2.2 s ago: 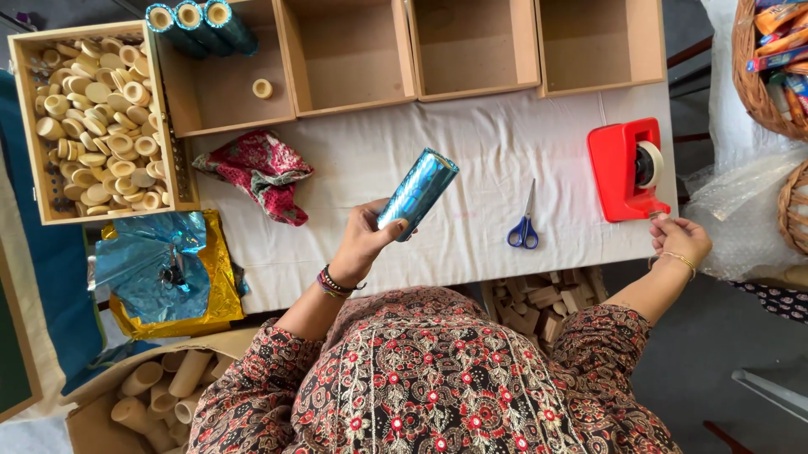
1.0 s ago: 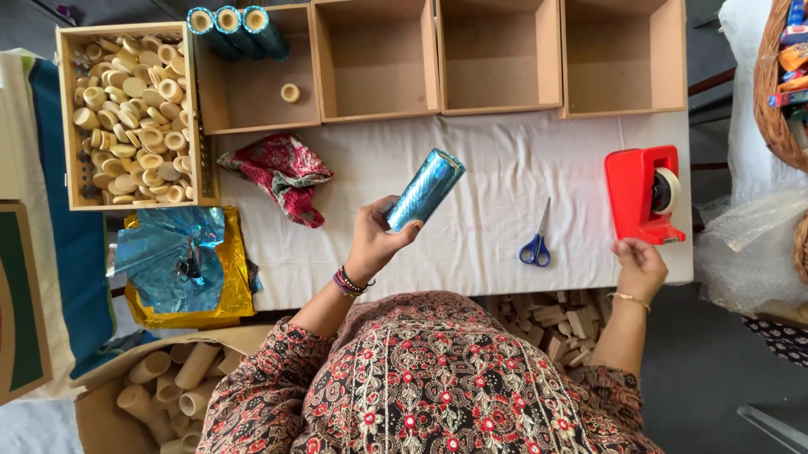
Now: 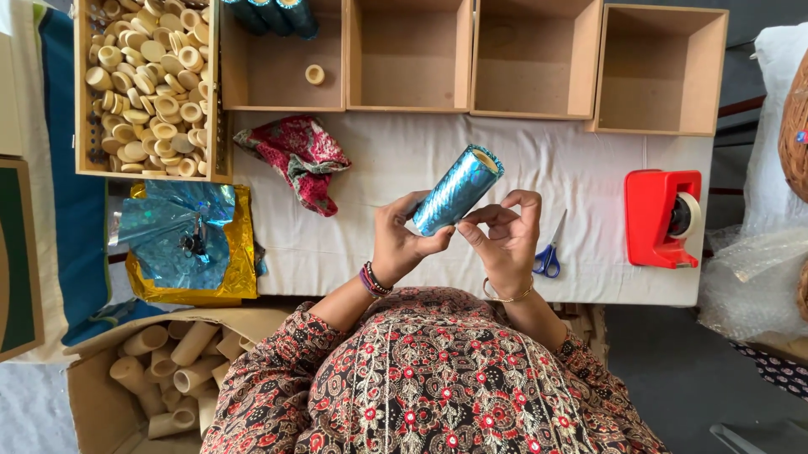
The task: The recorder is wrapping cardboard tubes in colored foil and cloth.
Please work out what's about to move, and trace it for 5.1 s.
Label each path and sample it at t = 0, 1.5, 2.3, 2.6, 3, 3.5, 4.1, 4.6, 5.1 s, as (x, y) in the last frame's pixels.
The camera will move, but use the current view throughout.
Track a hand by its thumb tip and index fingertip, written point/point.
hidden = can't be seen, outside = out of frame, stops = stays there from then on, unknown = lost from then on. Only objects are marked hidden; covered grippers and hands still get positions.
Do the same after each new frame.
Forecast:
blue foil-wrapped tube: (457, 192) (406, 232) (257, 15) outside outside outside stops
left hand: (452, 231)/(439, 200) (402, 233)/(430, 223) (342, 193)/(319, 163) (342, 192)/(318, 162) (345, 192)/(320, 162) (346, 195)/(320, 164) (306, 190)/(291, 172) (347, 227)/(340, 204) (172, 305)/(145, 309)
right hand: (464, 224)/(502, 204) (459, 245)/(444, 198) (329, 45)/(338, 16) (332, 29)/outside (337, 17)/outside (337, 43)/outside (517, 241)/(528, 231) (570, 326)/(578, 331) (531, 316)/(526, 316)

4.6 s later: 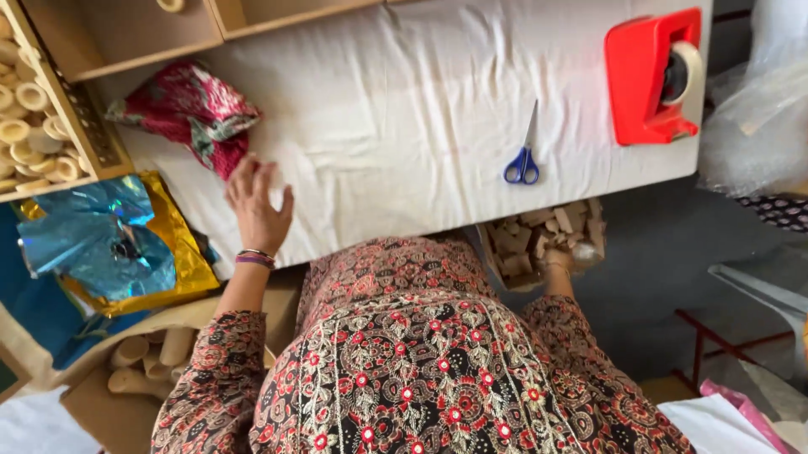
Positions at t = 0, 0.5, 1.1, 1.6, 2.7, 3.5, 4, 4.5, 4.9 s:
plain cardboard tube: hidden hidden (217, 311) (211, 194) (381, 114) (394, 100) (400, 110) (404, 115) (392, 110)
red patterned cloth: (192, 113) (192, 113) (192, 113) (284, 91) (379, 116) (396, 59) (421, 115) (424, 126) (414, 115)
left hand: (288, 189)/(272, 165) (117, 295)/(88, 305) (223, 307)/(195, 309) (209, 211)/(170, 196) (364, 76)/(372, 96) (370, 81)/(395, 86) (416, 132)/(404, 104) (391, 125)/(388, 106) (370, 102)/(384, 95)
right hand: (549, 247)/(557, 250) (503, 254)/(499, 253) (473, 132)/(474, 120) (333, 105)/(320, 87) (401, 134)/(389, 100) (405, 80)/(397, 50) (419, 55)/(416, 75) (410, 71)/(421, 81) (407, 95)/(427, 90)

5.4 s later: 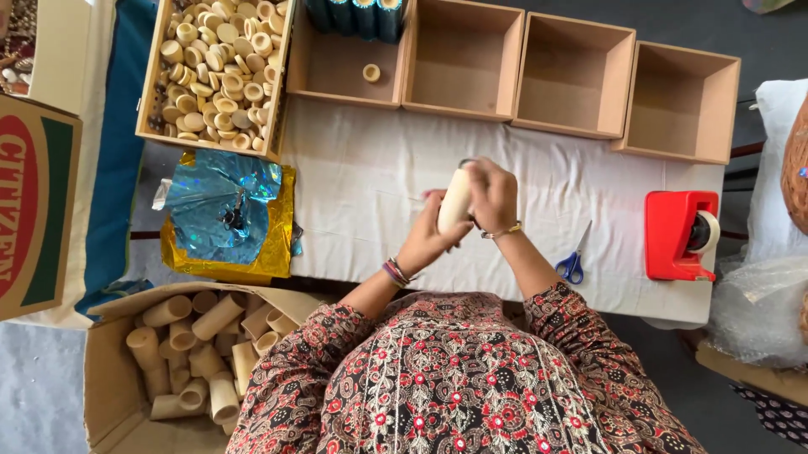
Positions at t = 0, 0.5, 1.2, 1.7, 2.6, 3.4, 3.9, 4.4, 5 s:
plain cardboard tube: (456, 202) (454, 207) (448, 209) (437, 178) (426, 163) (437, 183) (439, 186) (451, 182) (453, 190)
red patterned cloth: (471, 189) (464, 182) (462, 210) (442, 182) (439, 193) (448, 225) (461, 215) (458, 209) (461, 203)
left hand: (454, 212)/(455, 189) (465, 234)/(454, 180) (446, 214)/(457, 175) (431, 179)/(429, 150) (414, 141)/(414, 131) (422, 134)/(428, 158) (426, 130)/(439, 164) (453, 141)/(445, 166) (459, 151)/(454, 166)
right hand: (480, 162)/(474, 173) (456, 170)/(463, 177) (460, 164)/(461, 180) (438, 195)/(446, 171) (449, 174)/(436, 155) (447, 190)/(441, 197) (447, 224)/(444, 213) (441, 221)/(442, 208) (432, 230)/(445, 207)

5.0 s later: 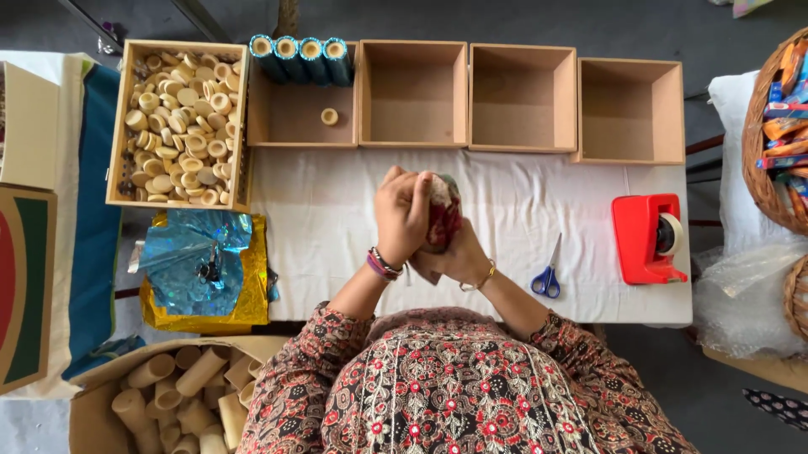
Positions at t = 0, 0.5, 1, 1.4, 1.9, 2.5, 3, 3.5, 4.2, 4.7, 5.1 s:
plain cardboard tube: (427, 208) (419, 216) (414, 207) (410, 186) (409, 210) (413, 217) (422, 223) (423, 219) (423, 219) (424, 223) (429, 225)
red patterned cloth: (439, 219) (435, 219) (431, 240) (440, 207) (418, 212) (430, 227) (442, 238) (440, 243) (444, 233) (444, 244) (442, 256)
left hand: (426, 171)/(426, 185) (404, 178)/(404, 200) (398, 165)/(400, 181) (413, 180)/(405, 171) (395, 175)/(401, 185) (405, 170)/(407, 196) (407, 169)/(414, 192) (409, 164)/(413, 193) (411, 171)/(417, 193) (414, 176)/(418, 199) (415, 182)/(412, 203)
right hand: (414, 248)/(425, 225) (413, 254)/(417, 240) (419, 239)/(416, 224) (417, 233)/(423, 220) (403, 245)/(410, 200) (410, 256)/(416, 231) (422, 255)/(417, 221) (426, 256)/(417, 237) (423, 259)/(420, 239) (431, 259)/(421, 232) (447, 247)/(417, 236)

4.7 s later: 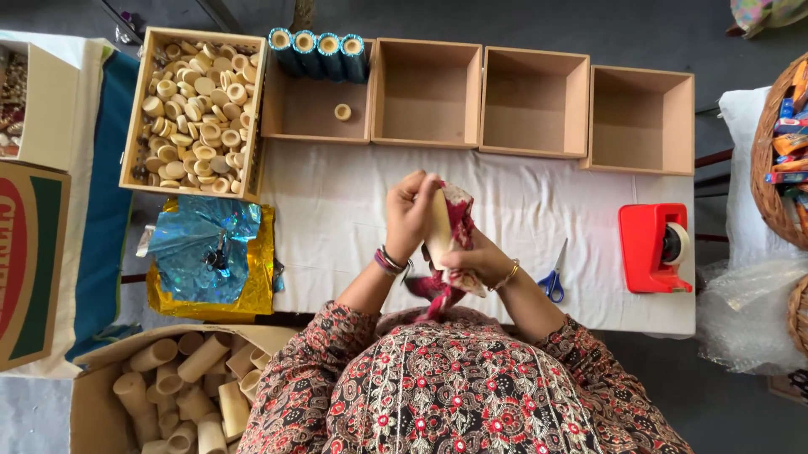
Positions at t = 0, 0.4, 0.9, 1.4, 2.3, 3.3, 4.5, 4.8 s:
plain cardboard tube: (437, 224) (442, 226) (436, 201) (467, 222) (433, 214) (428, 216) (425, 222) (437, 225)
red patterned cloth: (454, 246) (453, 258) (470, 225) (494, 212) (457, 233) (461, 217) (449, 232) (461, 228)
left hand: (430, 177)/(432, 200) (431, 183)/(426, 204) (451, 208)/(411, 174) (477, 216)/(467, 179) (437, 218)/(424, 205) (439, 235)/(438, 215) (404, 202)/(418, 214) (439, 237)/(431, 220)
right hand: (441, 260)/(432, 233) (458, 249)/(428, 237) (497, 214)/(463, 200) (495, 182)/(483, 176) (462, 205)/(454, 207) (458, 190)/(454, 189) (427, 237)/(446, 213) (455, 204)/(453, 199)

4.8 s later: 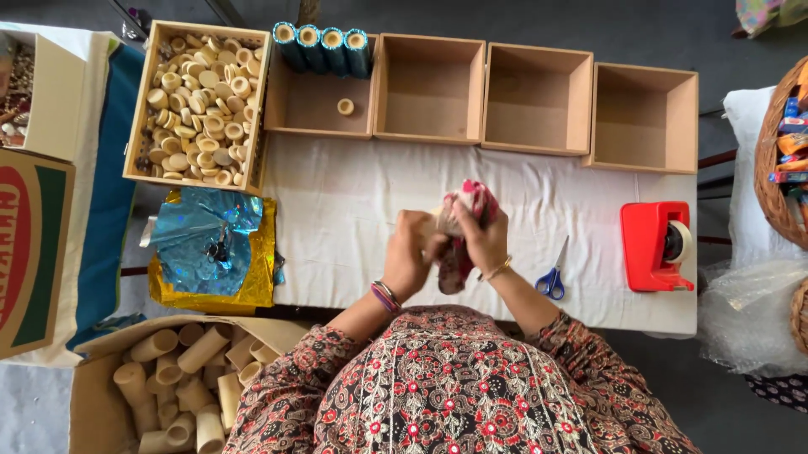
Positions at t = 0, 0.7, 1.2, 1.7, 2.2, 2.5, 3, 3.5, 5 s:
plain cardboard tube: (441, 223) (425, 217) (426, 212) (436, 237) (443, 216) (434, 226) (428, 203) (413, 187) (409, 203)
red patterned cloth: (465, 227) (453, 230) (456, 224) (463, 228) (462, 182) (467, 219) (429, 228) (418, 207) (423, 225)
left hand: (442, 236)/(435, 218) (400, 194)/(414, 205) (411, 203)/(422, 200) (429, 226)/(450, 222) (448, 243)/(437, 195) (436, 242)/(449, 216) (421, 212)/(419, 188) (406, 200)/(400, 170) (407, 177)/(402, 191)
right hand: (459, 203)/(457, 198) (431, 233)/(447, 215) (442, 221)/(452, 204) (448, 226)/(451, 207) (474, 183)/(476, 165) (460, 227)/(465, 197) (422, 244)/(430, 205) (412, 221)/(417, 180) (415, 247)/(413, 220)

